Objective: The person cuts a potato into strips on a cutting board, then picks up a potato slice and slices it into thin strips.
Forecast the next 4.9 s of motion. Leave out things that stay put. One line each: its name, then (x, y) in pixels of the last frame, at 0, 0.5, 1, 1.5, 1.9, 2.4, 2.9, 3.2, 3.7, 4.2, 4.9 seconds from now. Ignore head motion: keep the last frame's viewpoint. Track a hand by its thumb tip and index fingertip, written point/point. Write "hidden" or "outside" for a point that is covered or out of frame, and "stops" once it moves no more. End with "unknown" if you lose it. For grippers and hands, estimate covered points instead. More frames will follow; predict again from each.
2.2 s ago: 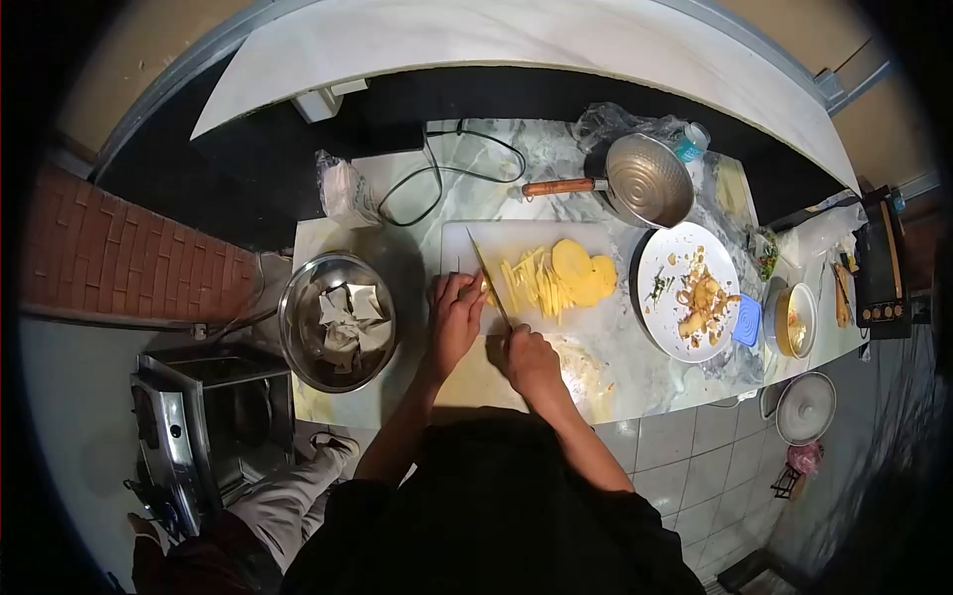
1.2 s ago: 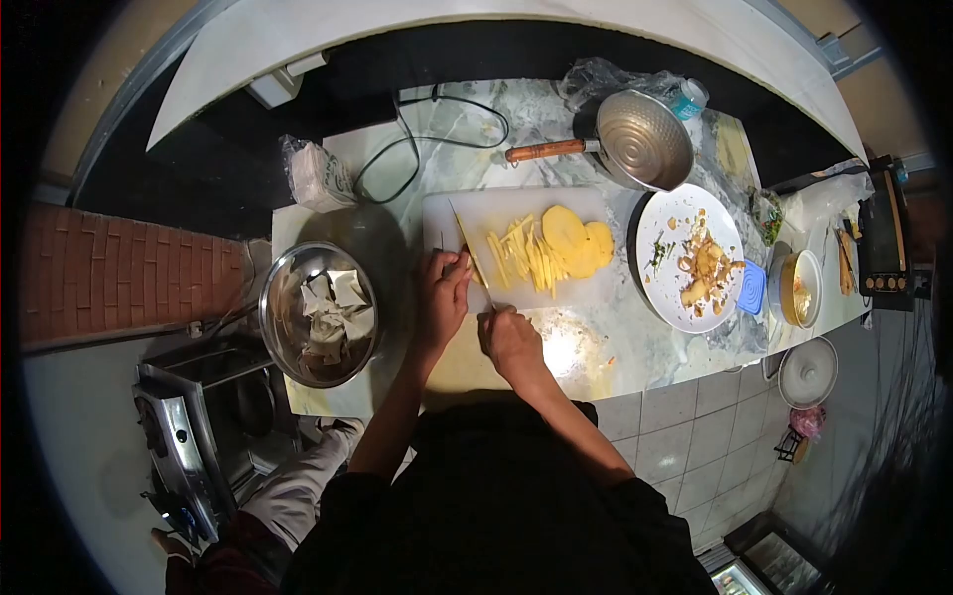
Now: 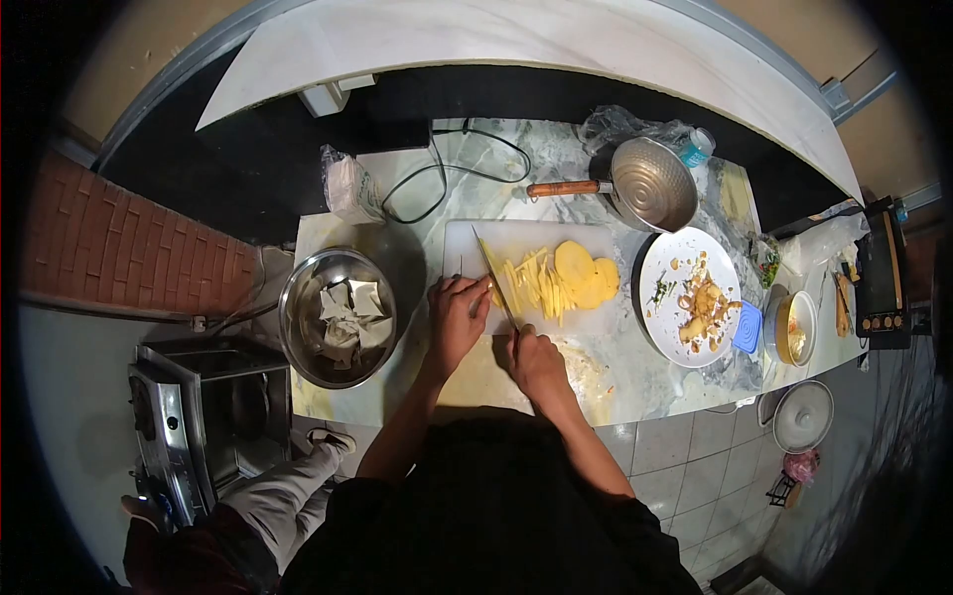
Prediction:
bunch of potato strips: (493, 287) (503, 280) (506, 271) (508, 273) (511, 279) (508, 282) (505, 282) (506, 281) (504, 278) (504, 277) (516, 283)
right hand: (510, 335)/(523, 340) (505, 339)/(523, 335) (511, 345)/(518, 348) (511, 337)/(525, 342) (515, 338)/(528, 343) (513, 340)/(524, 344) (519, 345)/(532, 348) (523, 354)/(534, 355) (510, 341)/(521, 341) stops

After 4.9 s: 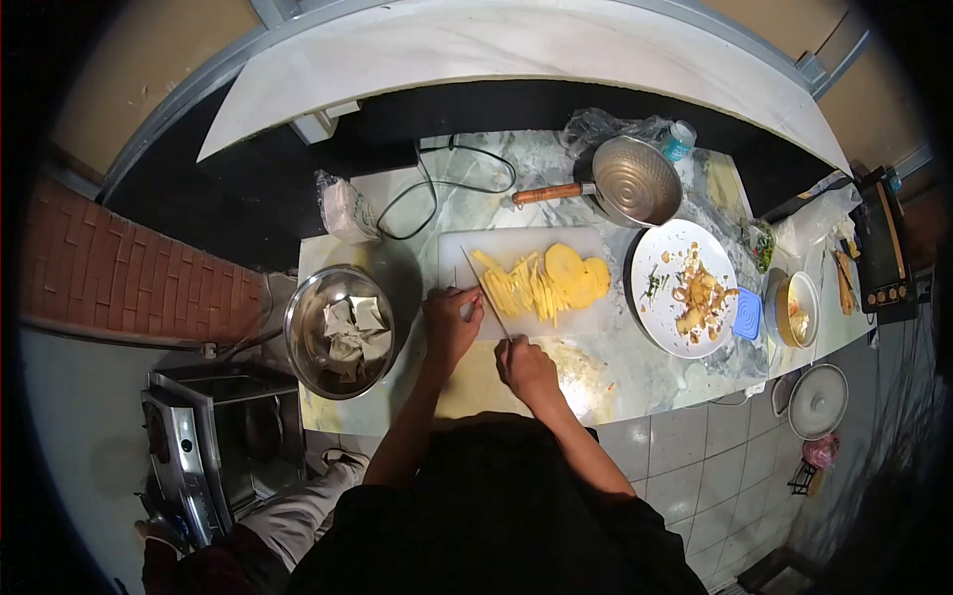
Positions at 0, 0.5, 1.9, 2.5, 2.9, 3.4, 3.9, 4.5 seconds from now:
kitchen knife: (488, 299) (513, 291) (611, 275) (518, 277) (501, 281) (493, 283) stops
thick round potato slice: (563, 265) (563, 265) (559, 260) (477, 298) (483, 306) stops
left hand: (477, 301)/(478, 291) (477, 302)/(478, 285) (558, 271)/(558, 255) (459, 286)/(463, 267) (482, 304)/(477, 273) (473, 302)/(470, 271) (475, 314)/(472, 276) (474, 315)/(474, 279)
right hand: (505, 345)/(519, 350) (530, 341)/(538, 345) (607, 319)/(610, 343) (533, 341)/(539, 347) (522, 349)/(530, 358) (519, 362)/(529, 365) stops

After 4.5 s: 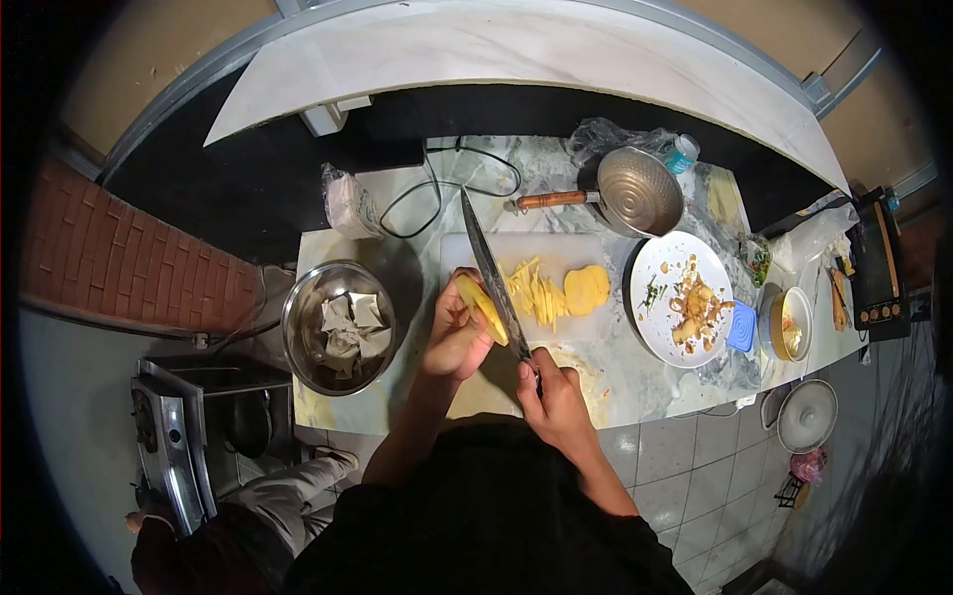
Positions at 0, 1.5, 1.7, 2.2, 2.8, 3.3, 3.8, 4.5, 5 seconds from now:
kitchen knife: (497, 289) (482, 328) (482, 316) (493, 298) (505, 293) (504, 307) (516, 303) (514, 293) (517, 289)
thick round potato slice: (482, 311) (480, 325) (489, 328) (495, 326) (501, 327) (506, 335) (509, 324) (506, 288) (511, 298)
left hand: (480, 316)/(480, 281) (493, 345)/(479, 316) (505, 346)/(492, 316) (477, 305)/(490, 298) (489, 307)/(497, 305) (499, 320)/(510, 310) (499, 306)/(504, 309) (475, 253)/(506, 257) (481, 268)/(512, 268)
right hand: (519, 369)/(528, 374) (508, 389)/(524, 382) (514, 380)/(527, 375) (520, 376)/(530, 377) (528, 373)/(535, 370) (534, 383)/(544, 378) (536, 383)/(545, 380) (529, 364)/(535, 367) (527, 358)/(532, 361)

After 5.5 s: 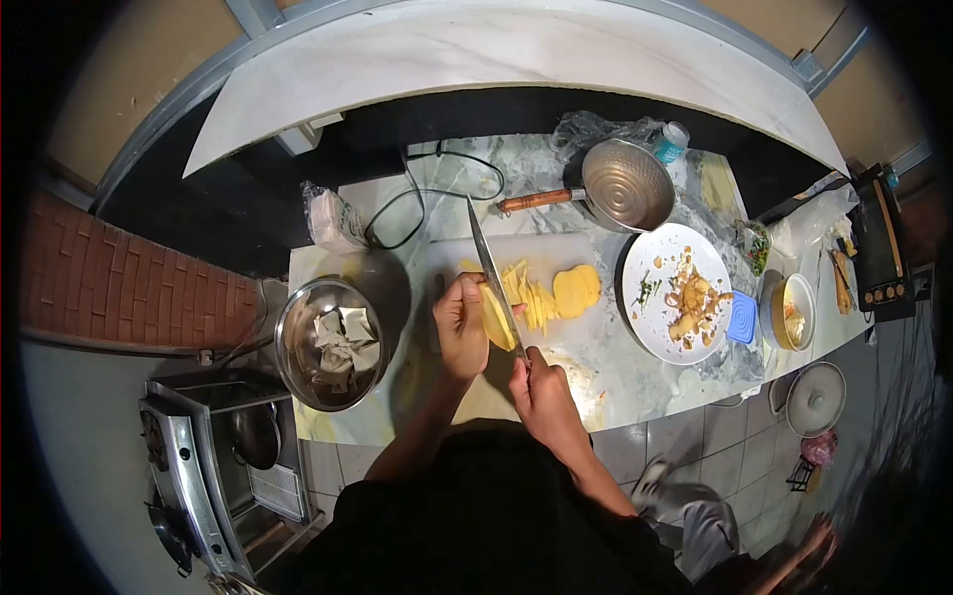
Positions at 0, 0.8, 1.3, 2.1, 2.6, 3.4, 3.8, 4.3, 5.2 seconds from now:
kitchen knife: (497, 292) (508, 302) (517, 300) (522, 311) (512, 309) (517, 310) (529, 310) (503, 320) (526, 300)
thick round potato slice: (496, 317) (496, 324) (505, 335) (501, 310) (492, 322) (501, 330) (511, 325) (490, 338) (510, 344)
left hand: (465, 285)/(490, 279) (474, 307)/(491, 295) (493, 308)/(502, 309) (469, 289)/(495, 280) (473, 301)/(487, 296) (499, 317)/(500, 308) (468, 296)/(500, 291) (473, 308)/(485, 310) (506, 321)/(508, 319)
right hand: (514, 364)/(522, 370) (523, 381)/(533, 388) (531, 386)/(536, 389) (534, 384)/(543, 388) (533, 394)/(541, 396) (536, 397)/(545, 401) (539, 387)/(547, 393) (528, 405)/(535, 406) (529, 385)/(534, 391)

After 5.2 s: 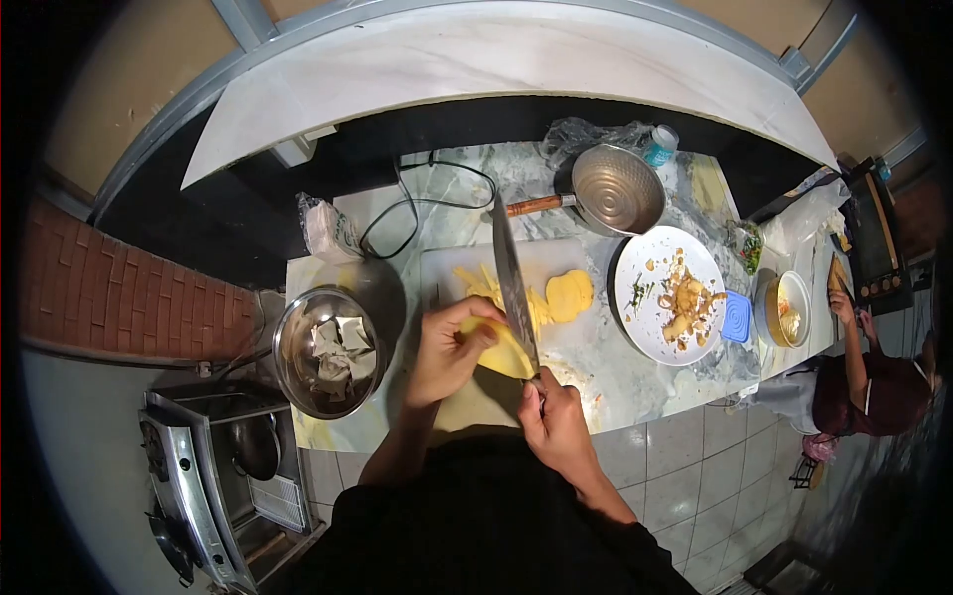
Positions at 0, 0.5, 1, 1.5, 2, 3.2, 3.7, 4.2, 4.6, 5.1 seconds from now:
kitchen knife: (517, 305) (534, 296) (512, 309) (500, 327) (509, 291) (498, 285) stops
thick round potato slice: (502, 348) (509, 339) (491, 337) (481, 335) (496, 324) (489, 293) stops
left hand: (498, 325)/(499, 323) (481, 325)/(507, 316) (466, 318)/(483, 314) (469, 310)/(483, 311) (474, 301)/(489, 303) (466, 260)/(486, 263) (462, 267)/(484, 268) stops
right hand: (522, 388)/(527, 393) (530, 380)/(533, 386) (523, 396)/(529, 404) (515, 404)/(523, 404) (518, 373)/(525, 380) (508, 351)/(511, 353) (511, 355)/(515, 358) stops

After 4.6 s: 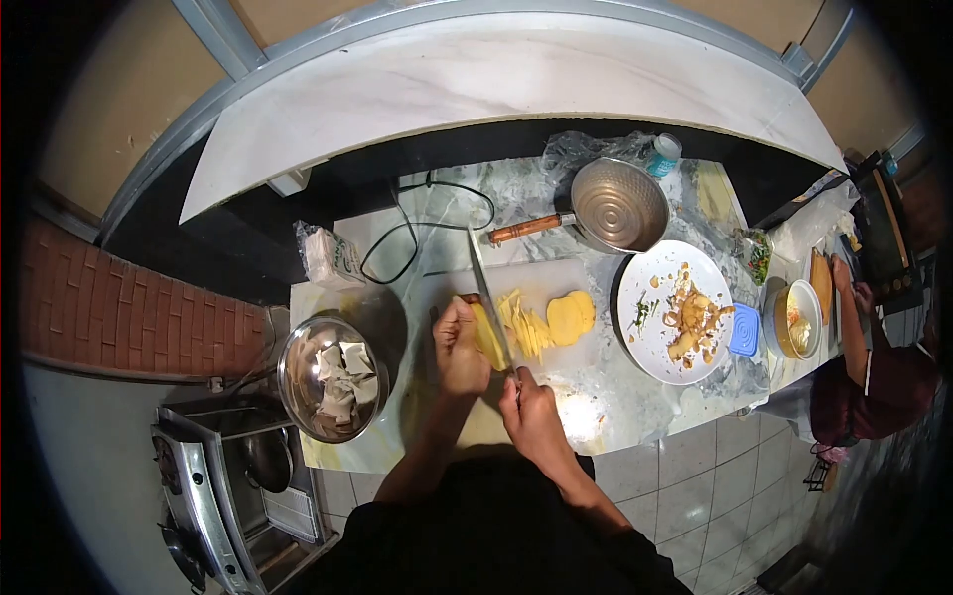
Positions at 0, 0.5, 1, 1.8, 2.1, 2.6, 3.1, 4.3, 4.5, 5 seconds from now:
thick round potato slice: (487, 333) (483, 332) (494, 330) (491, 343) (488, 348) (489, 348) (487, 343) (471, 344) (487, 355) (472, 347)
left hand: (457, 305)/(479, 301) (456, 300)/(480, 300) (465, 302)/(487, 296) (476, 318)/(491, 320) (479, 322)/(488, 327) (485, 325)/(488, 326) (460, 327)/(481, 319) (461, 320)/(469, 308) (477, 333)/(484, 322) (462, 322)/(469, 310)
right hand: (506, 383)/(513, 388) (505, 387)/(511, 392) (510, 376)/(514, 385) (513, 386)/(519, 397) (512, 390)/(517, 396) (508, 398)/(512, 394) (516, 395)/(524, 401) stops

